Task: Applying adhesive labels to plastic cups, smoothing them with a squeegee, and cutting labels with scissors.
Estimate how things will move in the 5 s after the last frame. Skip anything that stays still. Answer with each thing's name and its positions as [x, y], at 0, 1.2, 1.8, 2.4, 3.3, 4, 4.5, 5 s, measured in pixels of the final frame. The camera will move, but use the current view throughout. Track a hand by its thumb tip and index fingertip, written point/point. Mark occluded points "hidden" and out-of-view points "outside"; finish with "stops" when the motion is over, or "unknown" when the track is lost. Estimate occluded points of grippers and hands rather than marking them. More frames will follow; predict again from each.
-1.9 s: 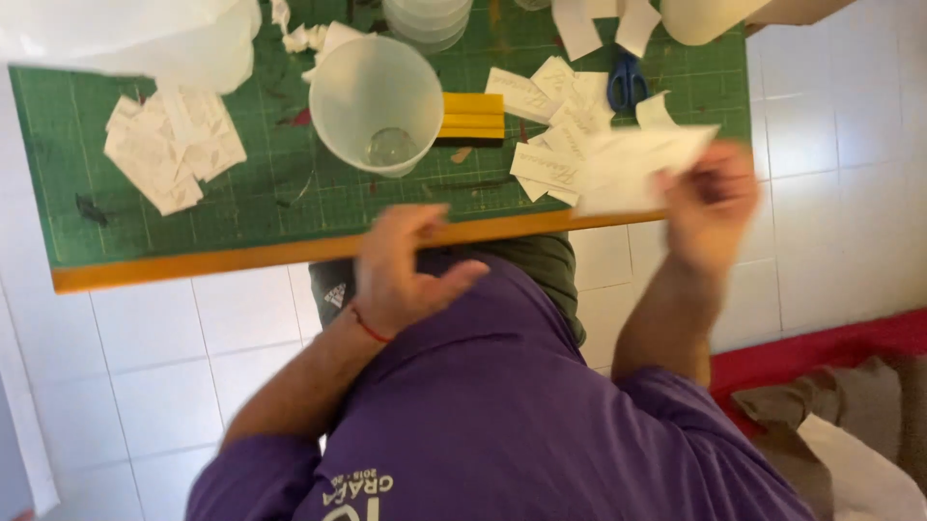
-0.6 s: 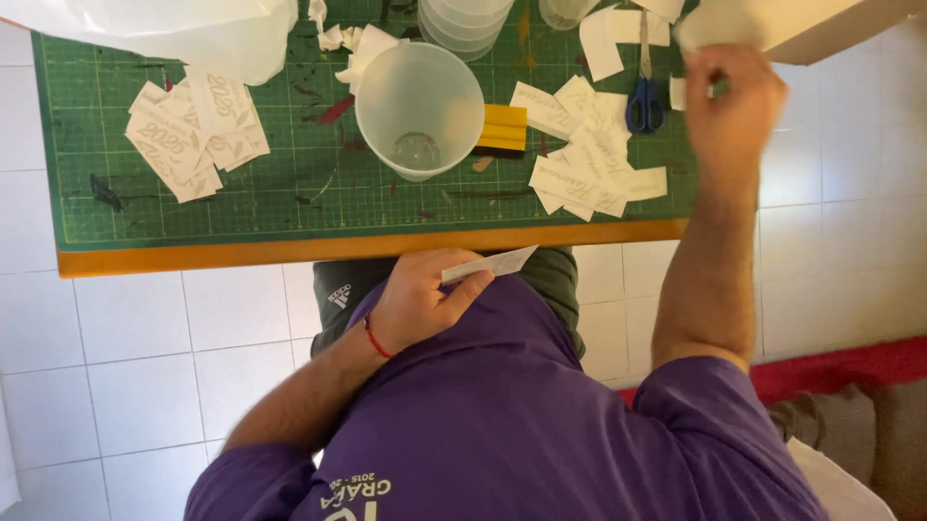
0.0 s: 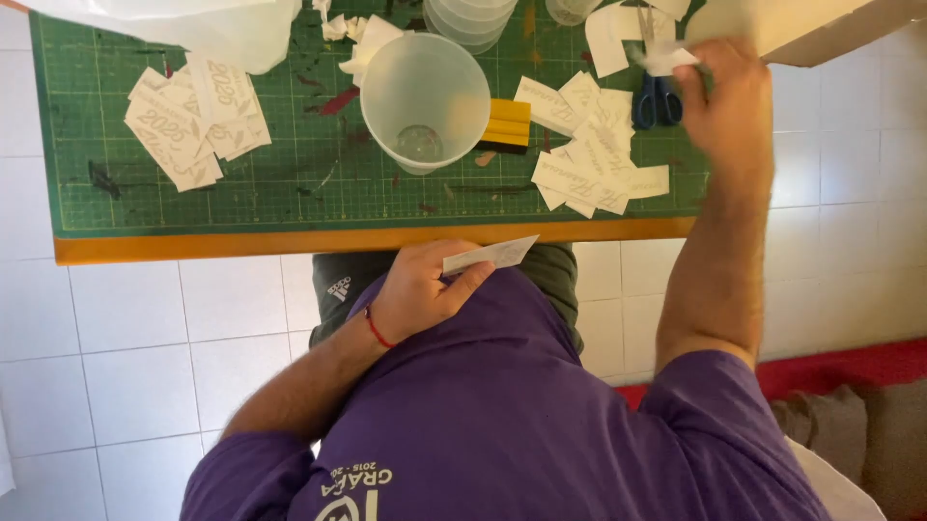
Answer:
blue-handled scissors: [653, 87] [653, 87] [653, 87] [653, 82] [550, 263] [531, 254] [525, 251] [525, 242]
white label with gold lettering: [492, 255] [402, 260] [391, 224] [497, 206] [521, 160] [520, 173] [519, 177] [535, 190]
left hand: [488, 271]/[489, 257] [420, 257]/[415, 252] [406, 240]/[404, 227] [470, 222]/[502, 224] [522, 174]/[530, 184] [514, 182]/[526, 189] [504, 180]/[512, 165] [514, 196]/[512, 216]

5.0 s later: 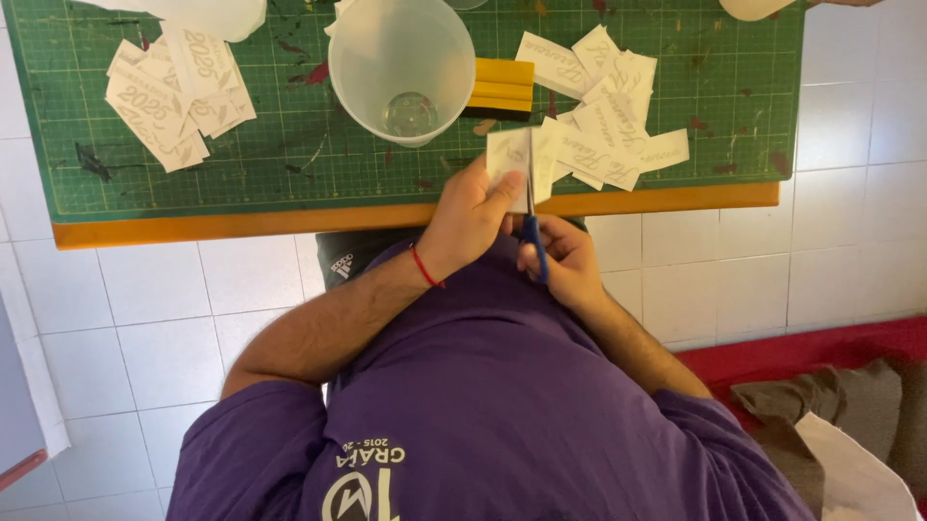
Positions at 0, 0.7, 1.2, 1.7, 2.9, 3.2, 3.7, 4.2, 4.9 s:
blue-handled scissors: [532, 217] [544, 225] [733, 117] stops
white label with gold lettering: [546, 162] [546, 162] [538, 165] [524, 234] [494, 220] [495, 208] [489, 191] [522, 214] [502, 230]
white label piece printed 20 5: [507, 162] [495, 117] stops
left hand: [520, 168]/[518, 189] [512, 158]/[461, 99] [524, 214]/[527, 192] [499, 246]/[498, 239] [497, 224]/[488, 189] [500, 217]/[490, 202] [522, 221]/[516, 214] [512, 229]/[508, 222] [477, 206]/[501, 200]
right hand: [519, 244]/[514, 224] [555, 255]/[525, 236] [721, 142]/[743, 130] [590, 212]/[593, 163] [522, 223]/[511, 198] [524, 216]/[517, 194] [517, 237]/[514, 209] [516, 223]/[521, 210] [525, 223]/[540, 220]

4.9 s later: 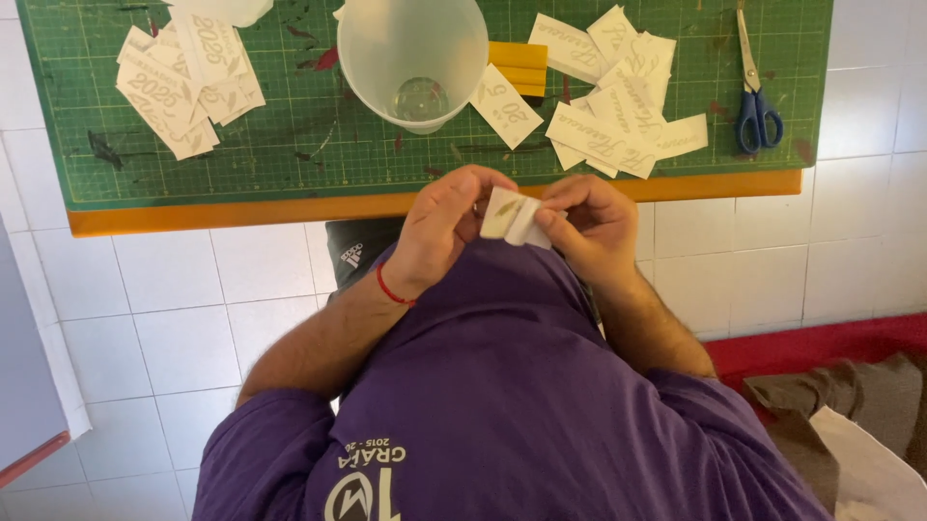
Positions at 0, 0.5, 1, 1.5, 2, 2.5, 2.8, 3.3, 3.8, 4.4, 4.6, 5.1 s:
translucent plastic cup: [413, 56] [413, 56] [413, 56] [413, 56] [413, 56] [413, 56] [413, 56] [413, 56] [413, 56] [445, 146] [448, 131] [427, 124]
white label with gold lettering: [513, 217] [522, 187] [520, 174] [518, 170] [517, 170] [507, 156] [513, 175] [531, 224] [553, 217] [495, 226] [477, 217] [483, 212]
white backing paper strip: hidden [529, 221] [522, 213] [522, 216] [529, 241] [538, 236] [699, 98] [738, 60] stops
left hand: [487, 193]/[512, 187] [523, 213]/[487, 174] [519, 206]/[509, 168] [518, 207]/[506, 157] [516, 209]/[499, 152] [524, 225]/[482, 141] [525, 237]/[493, 159] [516, 269]/[525, 192] [413, 139]/[396, 92] [435, 87]/[427, 89] [443, 70]/[435, 50] [381, 219]/[402, 170]
right hand: [537, 211]/[552, 208] [535, 196]/[563, 178] [522, 217]/[556, 181] [524, 210]/[547, 169] [517, 213]/[534, 182] [535, 229]/[546, 171] [705, 101]/[719, 63] [560, 198]/[565, 184] [569, 182]/[581, 177] [520, 203]/[530, 202] [502, 196]/[510, 194] [504, 195]/[515, 185]

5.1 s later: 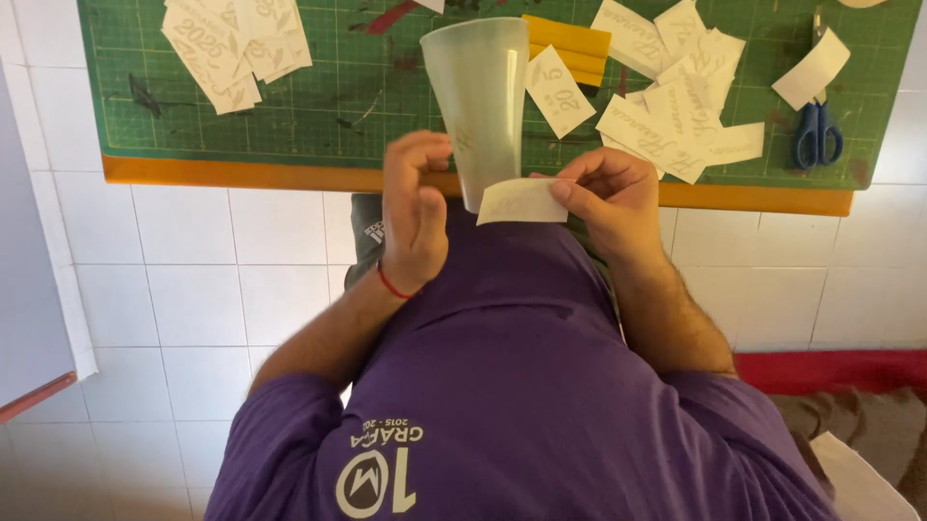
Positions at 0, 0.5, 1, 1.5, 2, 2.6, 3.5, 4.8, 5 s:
translucent plastic cup: [481, 104] [481, 104] [481, 104] [481, 104] [481, 104] [481, 104] [481, 104] [506, 117] [524, 114]
white label with gold lettering: [521, 201] [522, 195] [512, 193] [508, 193] [499, 192] [497, 191] [496, 190] [497, 203] [505, 204]
left hand: [428, 197]/[450, 148] [485, 241]/[483, 161] [473, 191]/[466, 183] [470, 187]/[465, 193] [461, 181]/[455, 192] [458, 178]/[452, 191] [456, 176]/[449, 191] [466, 183]/[458, 133] [491, 202]/[466, 140]
right hand: [546, 186]/[557, 177] [546, 182]/[560, 173] [532, 179]/[546, 170] [529, 179]/[542, 168] [522, 183]/[541, 154] [517, 186]/[539, 156] [518, 182]/[540, 159] [519, 191]/[533, 130] [536, 198]/[547, 129]

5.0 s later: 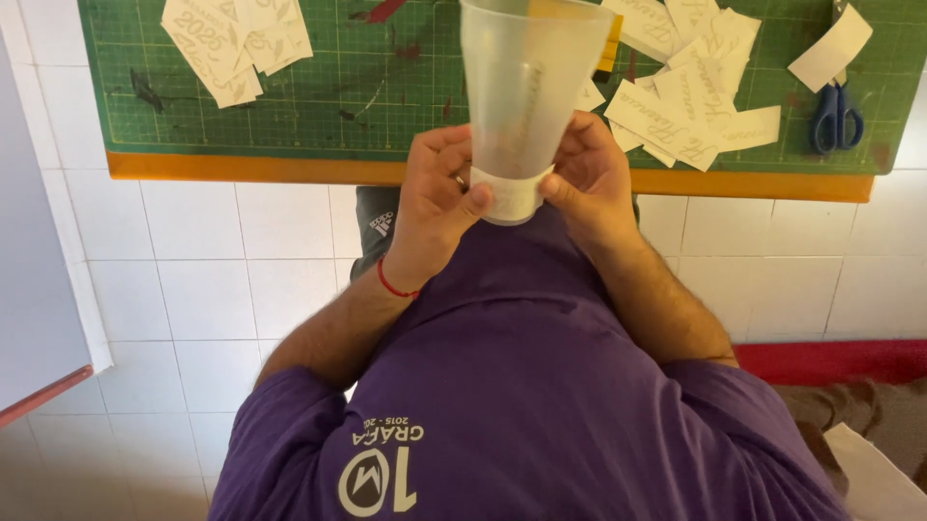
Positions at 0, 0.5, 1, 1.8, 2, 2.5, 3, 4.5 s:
translucent plastic cup: [524, 101] [531, 134] [476, 64] [466, 64] [477, 68] [478, 75] [474, 74] [485, 81]
yellow squeegee: [610, 46] [610, 46] [572, 28] [571, 182] [566, 183] [563, 178] [575, 184] [572, 187]
white label with gold lettering: [508, 195] [510, 236] [480, 161] [477, 161] [483, 169] [496, 182] [504, 193] [500, 212]
left hand: [494, 194]/[468, 130] [498, 238]/[506, 145] [451, 148]/[488, 79] [419, 119]/[503, 108] [441, 129]/[503, 105] [455, 154]/[488, 86] [464, 172]/[457, 84] [465, 187]/[461, 80]
right hand: [540, 188]/[551, 117] [539, 204]/[547, 160] [564, 58]/outside [534, 180]/[546, 167] [528, 169]/[539, 163] [534, 193]/[533, 184] [557, 200]/[545, 189] [552, 205]/[565, 176]

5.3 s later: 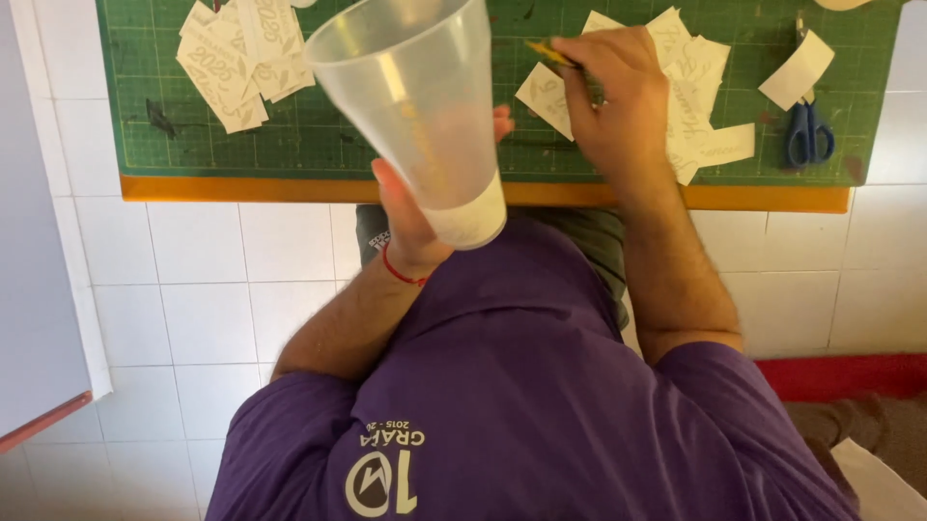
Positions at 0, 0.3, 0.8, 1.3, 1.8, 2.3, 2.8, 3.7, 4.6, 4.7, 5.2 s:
translucent plastic cup: [423, 116] [443, 106] [568, 95] [571, 91] [582, 92] [578, 93] [589, 98] [604, 109] [629, 101] stops
yellow squeegee: [558, 59] [531, 48] stops
white label with gold lettering: [468, 217] [473, 201] [523, 187] [539, 188] [543, 189] [546, 206] [556, 208] [563, 226] [556, 195] stops
left hand: [375, 166]/[472, 96] [390, 142]/[461, 96] [501, 144]/[487, 135] [538, 152]/[536, 174] [525, 174]/[543, 186] [542, 160]/[548, 176] [536, 190]/[541, 200] [532, 251]/[533, 237] [556, 190]/[537, 200] [554, 191]/[536, 203] [550, 195]/[531, 203]
right hand: [571, 63]/[557, 47] [522, 88]/[530, 56] [592, 130]/[530, 58] [571, 122]/[569, 60] [583, 129]/[567, 78] [579, 138]/[582, 69] [632, 122]/[562, 85] [682, 125]/[537, 104] [634, 150]/[550, 101] [640, 149]/[540, 108] [651, 149]/[537, 114]

